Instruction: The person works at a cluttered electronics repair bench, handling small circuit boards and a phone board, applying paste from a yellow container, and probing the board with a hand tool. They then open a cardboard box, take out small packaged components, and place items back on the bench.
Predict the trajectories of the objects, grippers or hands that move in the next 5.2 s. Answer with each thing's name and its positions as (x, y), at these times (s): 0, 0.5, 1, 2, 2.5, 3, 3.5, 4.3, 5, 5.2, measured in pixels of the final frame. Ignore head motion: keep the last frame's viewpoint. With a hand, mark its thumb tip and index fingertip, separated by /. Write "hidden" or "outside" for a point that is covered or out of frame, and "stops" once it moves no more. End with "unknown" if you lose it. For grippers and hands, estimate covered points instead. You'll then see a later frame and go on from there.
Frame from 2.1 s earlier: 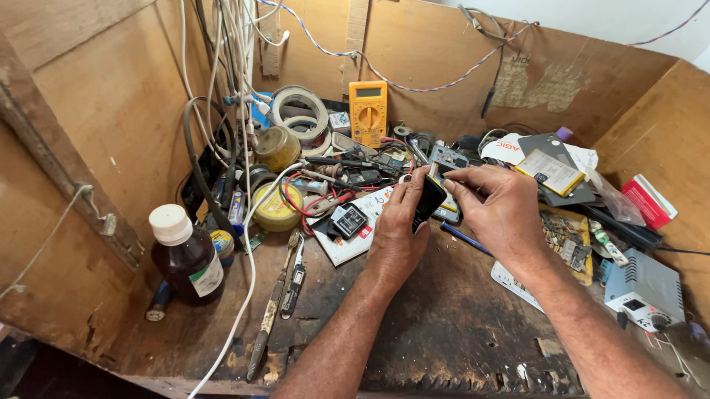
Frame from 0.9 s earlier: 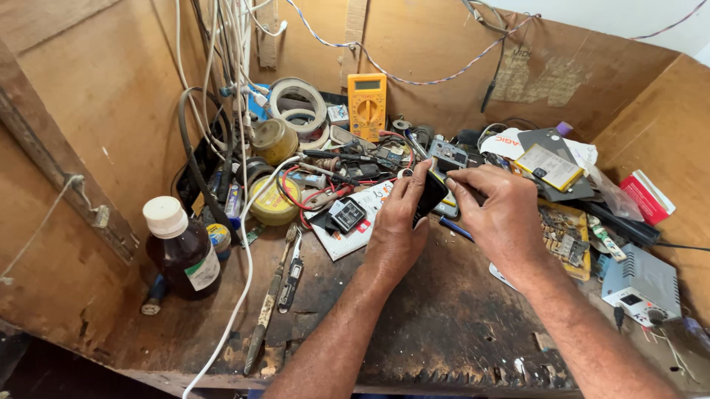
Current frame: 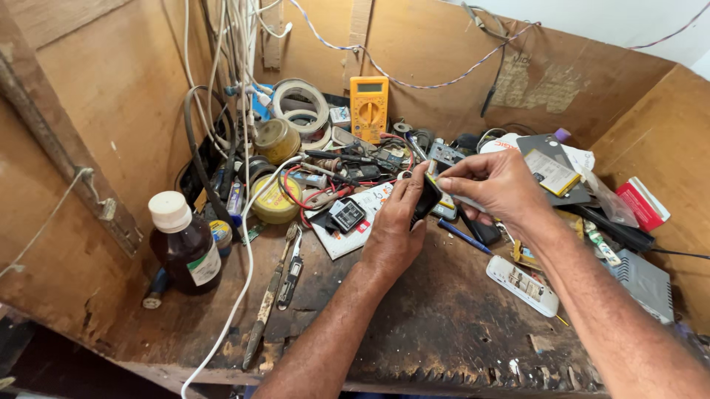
black phone body with teal circuit board: (427, 197) (424, 198) (424, 198) (401, 195) (402, 201) (399, 204) (400, 205) (401, 206) (405, 201) (405, 198)
neon yellow phone frame: (434, 182) (432, 182) (426, 178) (419, 188) (431, 201) (443, 197) (446, 199) (469, 195) (455, 196) (453, 195)
flat white pry tool with yellow end: (468, 202) (462, 199) (470, 198) (452, 228) (457, 224) (472, 217) (479, 217) (502, 214) (487, 210) (489, 209)
left hand: (420, 222)/(424, 160) (420, 224)/(422, 160) (423, 218)/(420, 157) (424, 206)/(401, 170) (409, 204)/(410, 175) (399, 199)/(404, 182) (400, 199)/(405, 183) (397, 203)/(404, 187) (398, 197)/(407, 179) (399, 197)/(407, 183)
right hand: (443, 184)/(443, 186) (439, 183)/(440, 187) (439, 180)/(437, 182) (428, 223)/(423, 221) (431, 219)/(428, 221) (453, 208)/(446, 215) (461, 205)/(457, 218) (485, 193)/(480, 207) (470, 200)/(475, 203) (474, 196)/(479, 197)

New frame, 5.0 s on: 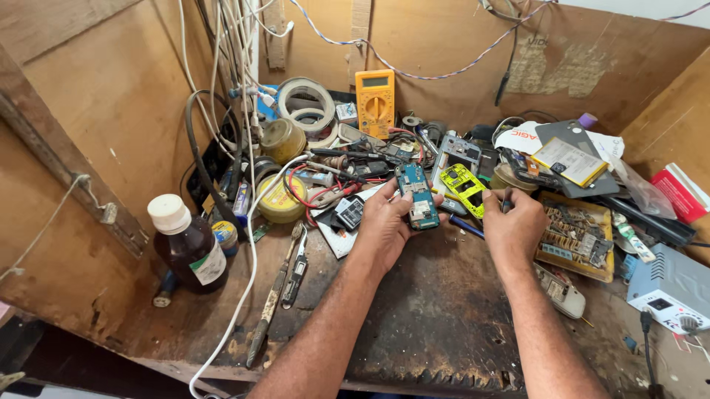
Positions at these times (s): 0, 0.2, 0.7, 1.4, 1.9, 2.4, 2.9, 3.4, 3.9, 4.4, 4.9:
black phone body with teal circuit board: (417, 196) (417, 194) (405, 184) (403, 181) (403, 183) (416, 185) (405, 186) (406, 227) (412, 226) stops
flat white pry tool with yellow end: (506, 204) (507, 203) (474, 221) (446, 222) (446, 223) (479, 216) (492, 217) hidden hidden hidden hidden
left hand: (410, 193)/(419, 174) (411, 192)/(419, 178) (407, 189)/(400, 168) (409, 190)/(402, 165) (409, 191)/(404, 171) (412, 188)/(415, 169) (430, 199)/(396, 162) (409, 245)/(398, 208) (413, 248)/(401, 207) (418, 250)/(403, 199) (409, 249)/(401, 201)
right hand: (488, 194)/(494, 196) (492, 189)/(498, 191) (444, 212)/(446, 208) (420, 217)/(429, 213) (424, 213)/(431, 212) (459, 194)/(463, 201) (468, 189)/(472, 200) (454, 195)/(459, 204) (455, 194)/(455, 204) (483, 195)/(480, 197) (448, 221)/(470, 211)

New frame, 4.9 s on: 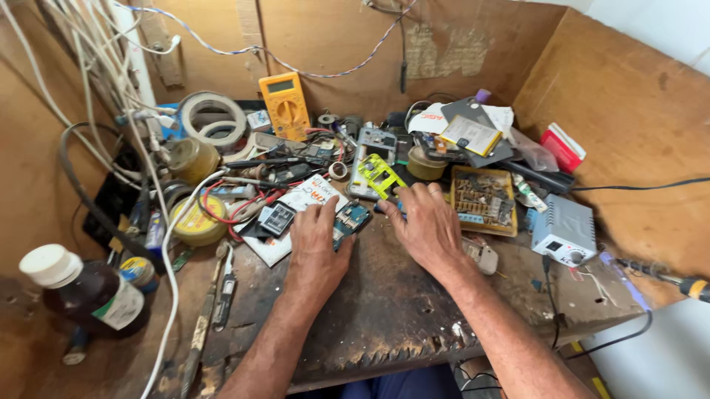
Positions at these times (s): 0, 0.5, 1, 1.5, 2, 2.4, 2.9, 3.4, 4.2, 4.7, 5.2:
black phone body with teal circuit board: (352, 219) (355, 219) (359, 215) (352, 220) (345, 225) (340, 229) stops
neon yellow phone frame: (383, 180) (387, 182) (383, 178) (388, 180) (388, 180) (380, 183) (376, 197) (367, 218) stops
small translucent yellow container: (426, 165) (426, 165) (426, 165) (427, 163) (428, 161) (428, 160) (436, 174) (440, 188) (362, 171) (342, 184) (347, 187)
round container lid with reddish label: (427, 156) (427, 156) (427, 156) hidden hidden hidden (437, 167) (446, 183) (372, 166) (349, 182) (381, 174)
left hand: (351, 240)/(334, 196) (365, 232)/(347, 196) (358, 224)/(350, 192) (356, 183)/(351, 154) (367, 181)/(362, 154) (359, 188)/(353, 165) (357, 191)/(352, 168) (356, 187)/(352, 170) (345, 161)/(358, 147) (321, 162)/(347, 173) (328, 162)/(357, 170)
right hand: (382, 207)/(400, 194) (404, 196)/(413, 185) (385, 189)/(390, 188) (418, 176)/(426, 184) (429, 160)/(474, 151) (411, 164)/(476, 148) (421, 177)/(479, 152) (431, 189)/(461, 183) (360, 172)/(374, 140) (339, 200)/(345, 166) (384, 173)/(376, 157)

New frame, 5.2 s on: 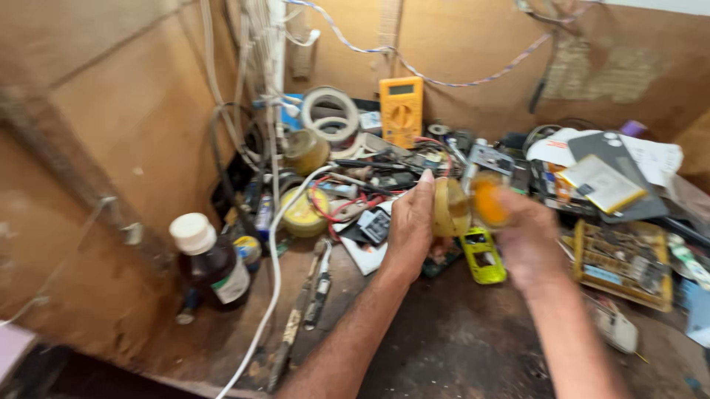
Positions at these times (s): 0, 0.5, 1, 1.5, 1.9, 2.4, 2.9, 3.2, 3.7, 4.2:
small translucent yellow container: (448, 207) (453, 191) (472, 223) (369, 182) (431, 203) (442, 199) (439, 196) (439, 196) (464, 209) (353, 178)
round container lid with reddish label: (488, 201) (523, 193) (519, 202) (515, 205) (516, 206) (518, 201) (518, 202) (518, 201) (517, 202) (508, 204)
left hand: (430, 177)/(457, 191) (418, 161)/(460, 182) (446, 193)/(482, 215) (331, 164)/(381, 163) (402, 173)/(443, 191) (410, 175)/(453, 183) (401, 170)/(449, 180) (402, 168)/(448, 178) (435, 174)/(473, 197) (311, 160)/(366, 148)
right hand: (493, 200)/(482, 180) (495, 199)/(537, 175) (503, 196)/(522, 189) (497, 200)/(510, 193) (499, 202)/(509, 195) (501, 203)/(509, 198) (501, 206)/(509, 200) (501, 206)/(508, 201) (500, 205)/(509, 200) (490, 206)/(500, 198)

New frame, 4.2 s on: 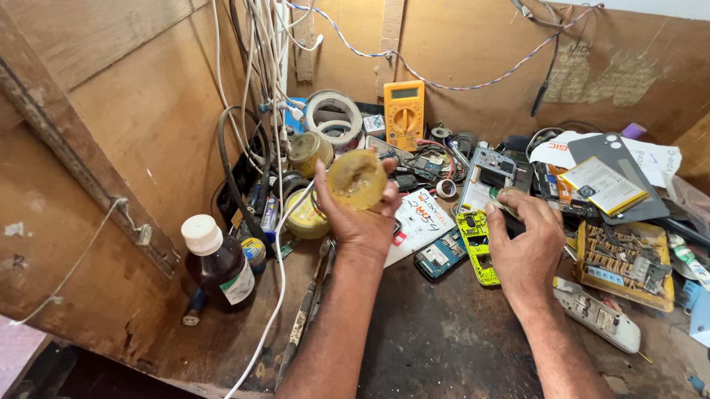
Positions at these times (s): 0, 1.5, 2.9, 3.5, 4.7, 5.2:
small translucent yellow container: (356, 181) (384, 197) (464, 205) (469, 202) (496, 193) (486, 193)
left hand: (314, 162)/(369, 150) (344, 168)/(402, 175) (427, 169)/(466, 183) (440, 186)/(458, 199) (333, 134)/(336, 130) (433, 177)/(419, 182)
right hand: (492, 208)/(502, 200) (413, 242)/(428, 231) (452, 233)/(480, 199) (452, 225)/(493, 186) (467, 203)/(516, 191) (463, 208)/(506, 187)

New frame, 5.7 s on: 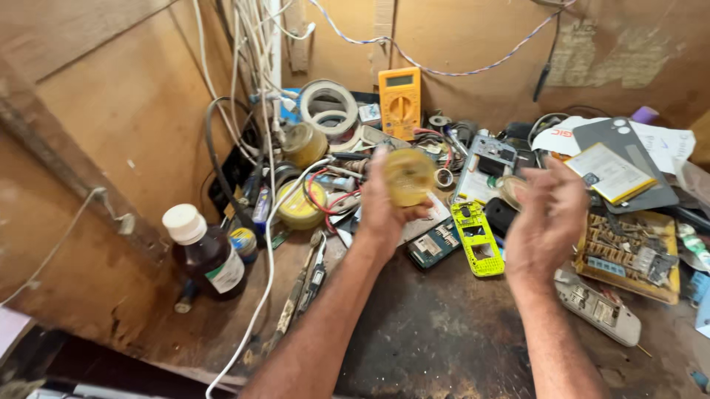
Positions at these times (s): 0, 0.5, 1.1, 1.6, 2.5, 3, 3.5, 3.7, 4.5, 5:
neon yellow phone frame: (478, 237) (478, 237) (472, 240) (580, 231) (548, 222) (537, 211) (542, 219) stops
small translucent yellow container: (406, 176) (380, 174) (385, 173) (381, 170) (477, 219) (378, 176) (365, 174) stops
left hand: (381, 148)/(421, 158) (341, 148)/(395, 160) (349, 146)/(400, 158) (345, 147)/(399, 157) (458, 176)/(491, 208) (336, 158)/(384, 159) (325, 157)/(369, 155) (328, 157)/(369, 156) (332, 151)/(376, 155) (336, 155)/(379, 159)
right hand: (546, 178)/(543, 165) (537, 188)/(540, 198) (466, 266)/(490, 247) (575, 254)/(610, 239) (574, 230)/(596, 221) (511, 196)/(520, 191) (487, 237)/(493, 225) (487, 243)/(494, 233) (630, 306)/(635, 281) (627, 301)/(632, 285)

